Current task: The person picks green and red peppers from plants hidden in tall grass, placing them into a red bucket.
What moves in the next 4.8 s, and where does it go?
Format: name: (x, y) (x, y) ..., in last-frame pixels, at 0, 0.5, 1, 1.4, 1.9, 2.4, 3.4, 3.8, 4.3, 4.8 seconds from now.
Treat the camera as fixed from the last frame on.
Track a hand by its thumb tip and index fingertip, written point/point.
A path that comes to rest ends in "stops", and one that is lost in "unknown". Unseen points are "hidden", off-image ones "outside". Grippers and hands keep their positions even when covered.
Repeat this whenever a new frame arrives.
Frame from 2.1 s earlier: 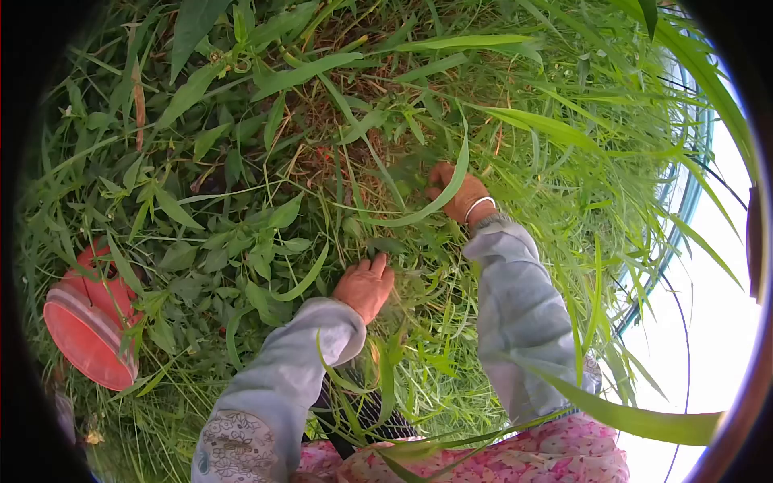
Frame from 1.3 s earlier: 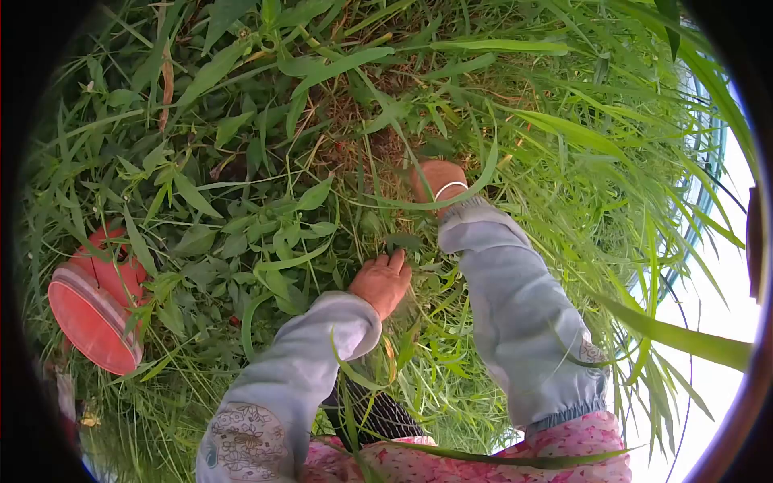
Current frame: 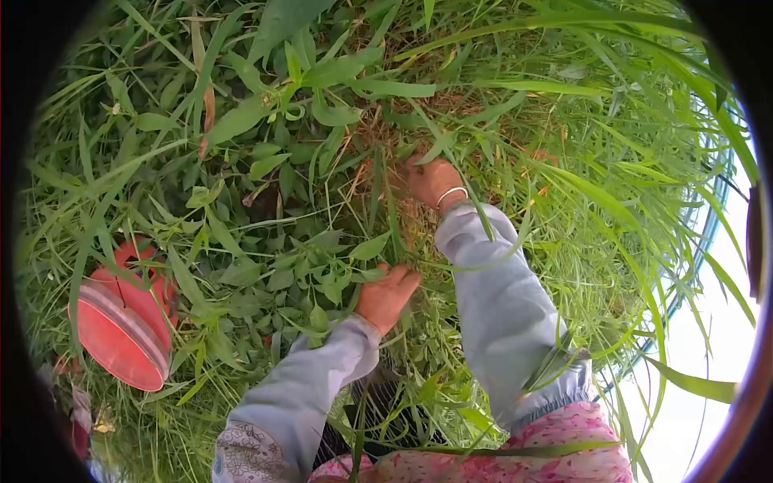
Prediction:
left hand: (396, 295)/(417, 277) (403, 305)/(415, 278) (379, 271)/(392, 250) (303, 231)/(301, 193) (284, 258)/(278, 232) (305, 312)/(296, 260) (342, 389)/(343, 379) (302, 422)/(301, 410) (125, 364)/(118, 355) (278, 410)/(283, 400)
right hand: (410, 178)/(411, 168) (382, 182)/(387, 181) (400, 207)/(398, 198) (416, 216)/(412, 207) (398, 221)/(392, 212) (413, 220)/(415, 217) (138, 445)/(125, 424) (143, 379)/(144, 376) (282, 349)/(278, 313) (324, 366)/(308, 356)

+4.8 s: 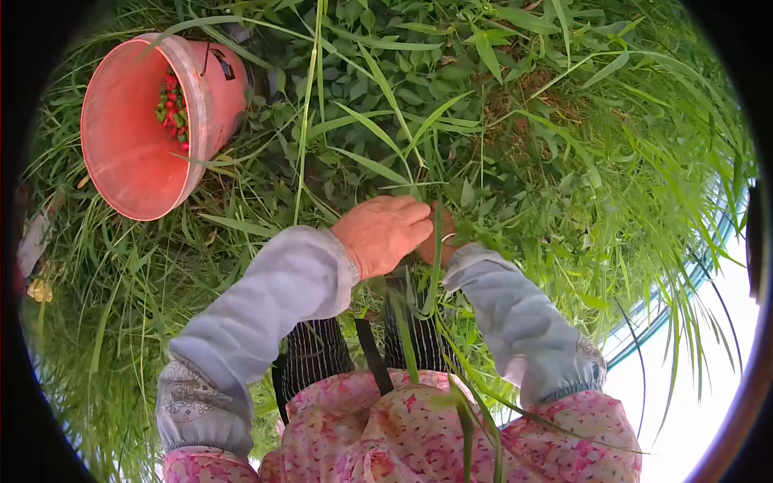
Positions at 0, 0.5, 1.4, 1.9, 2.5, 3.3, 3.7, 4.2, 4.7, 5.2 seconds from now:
handful of green and red peppers: hidden hidden (366, 216) (354, 221) hidden hidden (350, 250) (381, 236) (367, 220) (353, 206)
left hand: (409, 239)/(426, 225) (323, 291)/(321, 291) (361, 228)/(357, 226) (367, 223)/(362, 217) (351, 230)/(347, 223) (351, 255)/(345, 246) (371, 251)/(365, 255) (390, 240)/(388, 233) (378, 217)/(370, 217) (365, 194)/(364, 205)
right hand: (409, 234)/(394, 221) (427, 252)/(398, 236) (377, 250)/(379, 236) (377, 242)/(385, 225) (379, 241)/(387, 223) (378, 243)/(376, 209) (378, 247)/(379, 211) (383, 255)/(369, 224) (377, 244)/(375, 229) (375, 244)/(379, 235)

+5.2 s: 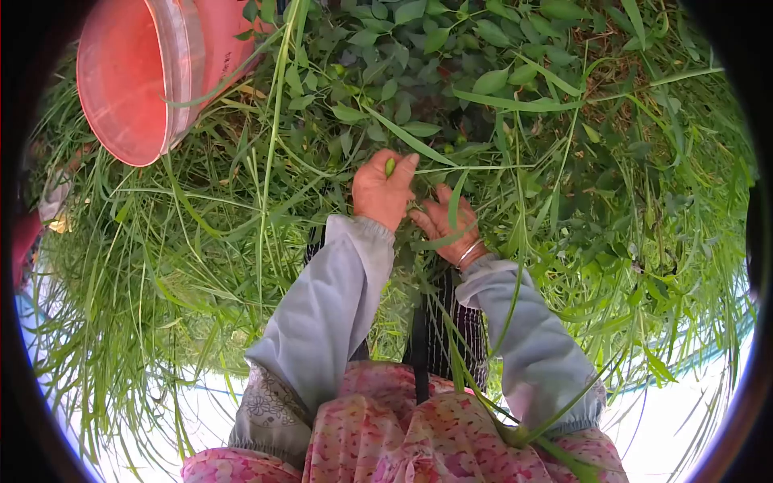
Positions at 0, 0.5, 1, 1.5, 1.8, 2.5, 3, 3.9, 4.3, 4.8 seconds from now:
handful of green and red peppers: (390, 167) (326, 185) (357, 194) (323, 240) (354, 277) (339, 256) (330, 242) (348, 200) (321, 190) (317, 218)
left hand: (411, 152)/(408, 167) (351, 181)/(348, 189) (374, 183)/(362, 181) (338, 244)/(335, 239) (373, 290)/(370, 281) (369, 221)/(365, 219) (352, 244)/(348, 237) (361, 184)/(353, 185) (338, 183)/(333, 177) (341, 218)/(336, 206)
right hand: (414, 218)/(422, 206) (422, 209)/(430, 205) (422, 205)/(429, 194) (414, 207)/(429, 198) (414, 206)/(432, 203) (422, 214)/(433, 206) (424, 212)/(434, 204) (422, 212)/(433, 203) (422, 214)/(435, 196) (359, 206)/(351, 188)

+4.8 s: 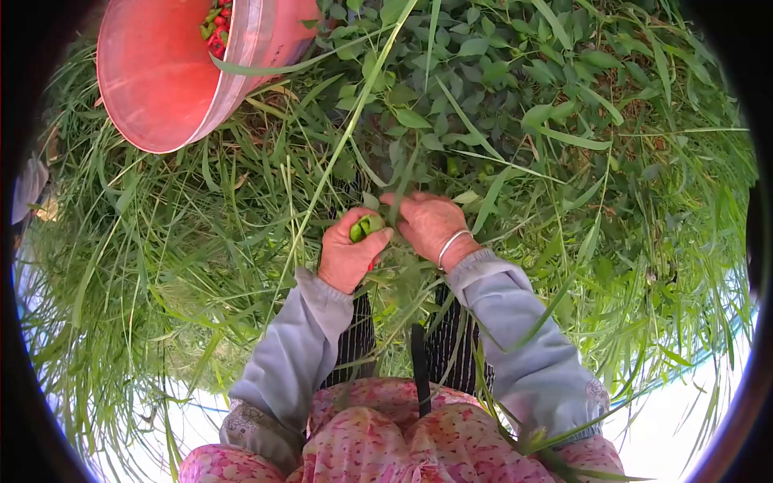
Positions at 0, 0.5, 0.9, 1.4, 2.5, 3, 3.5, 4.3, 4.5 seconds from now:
handful of green and red peppers: (365, 229) (256, 195) (293, 231) (271, 218) hidden hidden hidden hidden hidden
left hand: (387, 232)/(381, 219) (278, 189)/(278, 176) (313, 232)/(314, 220) (286, 205)/(284, 199) (199, 80)/(188, 64) (350, 248)/(364, 225) (354, 285)/(357, 272) (474, 235)/(487, 224) (469, 246)/(491, 227)
right hand: (400, 221)/(393, 202) (398, 223)/(392, 201) (321, 268)/(312, 213) (308, 301)/(328, 295) (390, 239)/(391, 234) (392, 255)/(393, 247) (409, 260)/(408, 257) (453, 303)/(441, 300) (483, 172)/(480, 172)

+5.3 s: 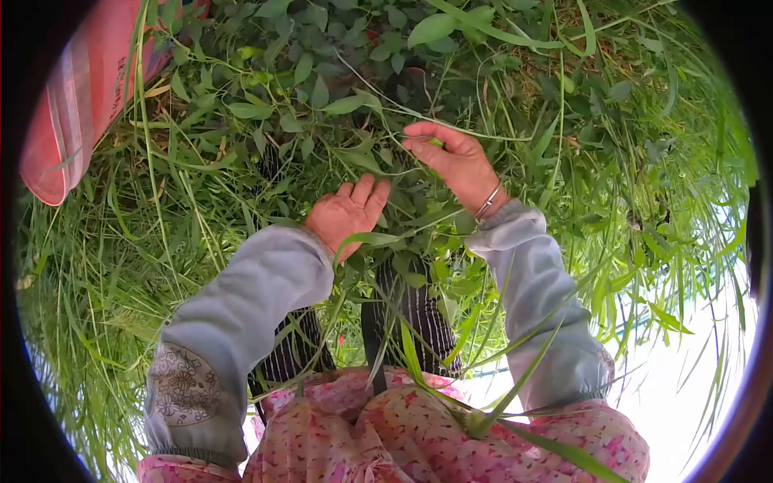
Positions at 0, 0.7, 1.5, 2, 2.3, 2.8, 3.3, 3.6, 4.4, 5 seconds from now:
handful of green peppers: hidden (417, 212) hidden hidden (453, 267) (369, 56) hidden hidden hidden hidden
left hand: (364, 218)/(381, 180) (378, 203)/(390, 185) (346, 224)/(366, 208) (353, 224)/(366, 208) (357, 223)/(369, 211) (360, 220)/(364, 207) (355, 211)/(373, 186) (409, 162)/(420, 142) (438, 205)/(444, 193) (460, 172)/(447, 169)
right hand: (415, 148)/(407, 132) (402, 217)/(411, 198) (424, 254)/(420, 240) (394, 223)/(399, 210) (448, 283)/(439, 282) (374, 76)/(383, 67) (484, 201)/(475, 192) (487, 197)/(477, 187) (495, 193)/(479, 179) (490, 203)/(492, 193)

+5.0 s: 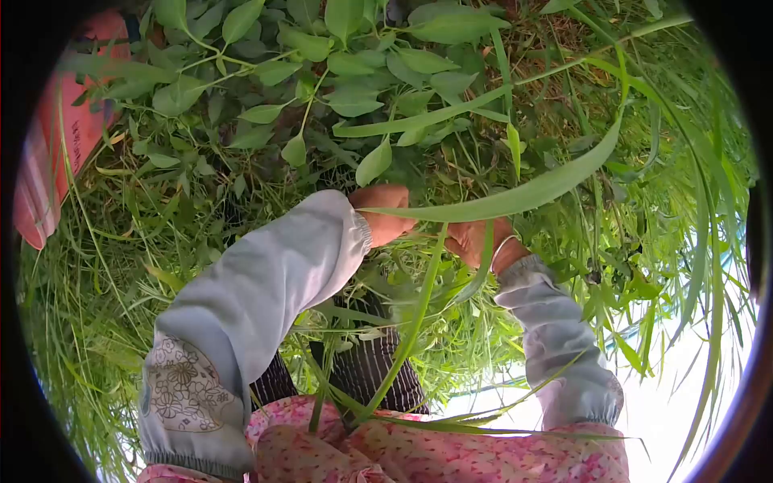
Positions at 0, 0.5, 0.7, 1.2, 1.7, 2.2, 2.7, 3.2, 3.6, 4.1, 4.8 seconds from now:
handful of green peppers: hidden (427, 214) (406, 197) (355, 158) (339, 153) (322, 147) (356, 200) (340, 209) (356, 169) (334, 174) (306, 180)
left hand: (410, 212)/(397, 209) (314, 174)/(314, 166) (293, 202)/(291, 194) (250, 222)/(263, 215) (255, 227)/(262, 211) (258, 231)/(266, 217) (268, 234)/(283, 207) (315, 247)/(313, 241) (292, 282)/(291, 277) (293, 281)/(300, 272) (288, 212)/(286, 181)
right hand: (447, 241)/(450, 230) (423, 227)/(416, 213) (425, 200)/(423, 185) (344, 168)/(341, 158) (309, 166)/(321, 162) (312, 157)/(312, 150) (361, 185)/(349, 176) (330, 203)/(324, 191) (343, 169)/(337, 167) (280, 193)/(273, 180) (300, 194)/(305, 177)

